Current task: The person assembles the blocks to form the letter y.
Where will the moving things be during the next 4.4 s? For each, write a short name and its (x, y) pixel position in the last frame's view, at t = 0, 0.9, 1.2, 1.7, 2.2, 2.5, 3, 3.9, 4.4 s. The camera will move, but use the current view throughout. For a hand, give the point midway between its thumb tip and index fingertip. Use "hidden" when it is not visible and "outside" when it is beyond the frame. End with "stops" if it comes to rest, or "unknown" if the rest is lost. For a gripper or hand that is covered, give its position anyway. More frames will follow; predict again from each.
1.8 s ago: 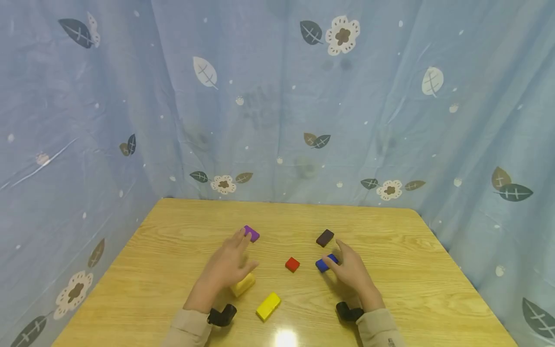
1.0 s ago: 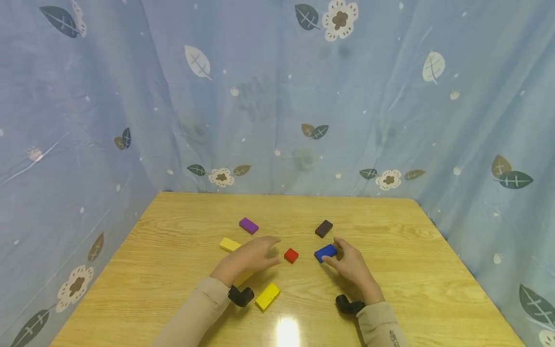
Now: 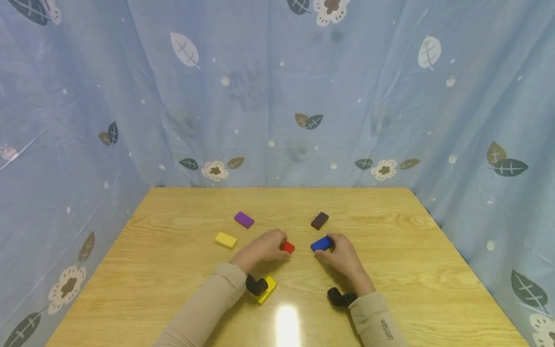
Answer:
blue rectangular block: (322, 245) (320, 243) (318, 242) (312, 239) (307, 236) (307, 235) (307, 234) (309, 231) (309, 230)
right hand: (324, 244) (321, 242) (318, 241) (313, 238) (308, 236) (308, 235) (308, 234) (312, 230) (312, 230)

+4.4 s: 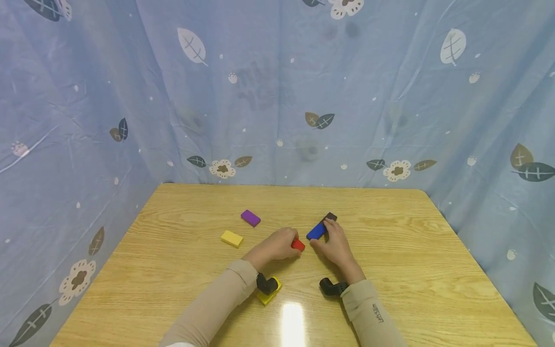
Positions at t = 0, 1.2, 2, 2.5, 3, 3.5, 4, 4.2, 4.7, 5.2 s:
small red square block: (298, 246) (306, 243) stops
left hand: (300, 249) (307, 248) (310, 246) (310, 247) (302, 234) (263, 224) (232, 228) (233, 233) (234, 239) (235, 239)

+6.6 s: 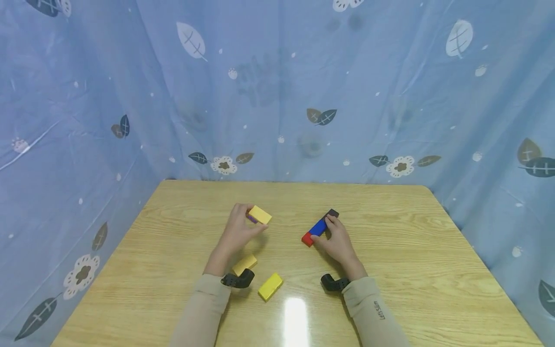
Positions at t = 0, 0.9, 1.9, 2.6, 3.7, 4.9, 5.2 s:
pale yellow rectangular block: (260, 215) (278, 212) (292, 222) (294, 226) stops
left hand: (261, 217) (281, 214) (294, 223) (297, 229) (299, 231) (269, 211) (255, 212)

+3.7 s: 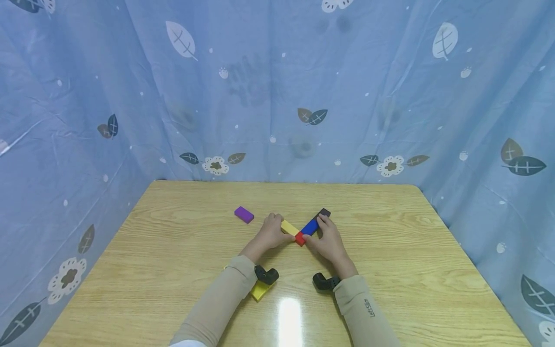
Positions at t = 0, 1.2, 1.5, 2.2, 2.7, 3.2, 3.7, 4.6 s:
left hand: (290, 231) (260, 211) (247, 212) (239, 215) (243, 217) stops

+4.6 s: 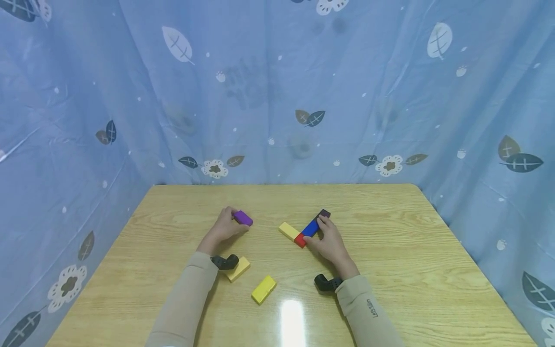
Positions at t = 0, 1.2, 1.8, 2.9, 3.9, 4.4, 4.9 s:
purple rectangular block: (244, 219) (268, 221) (273, 219) stops
left hand: (243, 221) (270, 223) (275, 222) (275, 222) (267, 214) (266, 238) (274, 284)

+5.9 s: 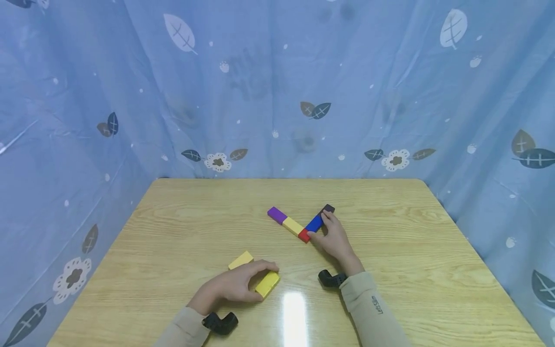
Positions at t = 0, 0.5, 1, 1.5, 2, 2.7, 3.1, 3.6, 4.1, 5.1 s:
bright yellow rectangular block: (267, 283) (267, 284) (269, 283) (274, 279) (284, 271) (288, 257) (291, 254) (294, 250) stops
left hand: (272, 286) (272, 286) (274, 285) (279, 279) (290, 271) (293, 258) (295, 255) (298, 253) (299, 251) (288, 242)

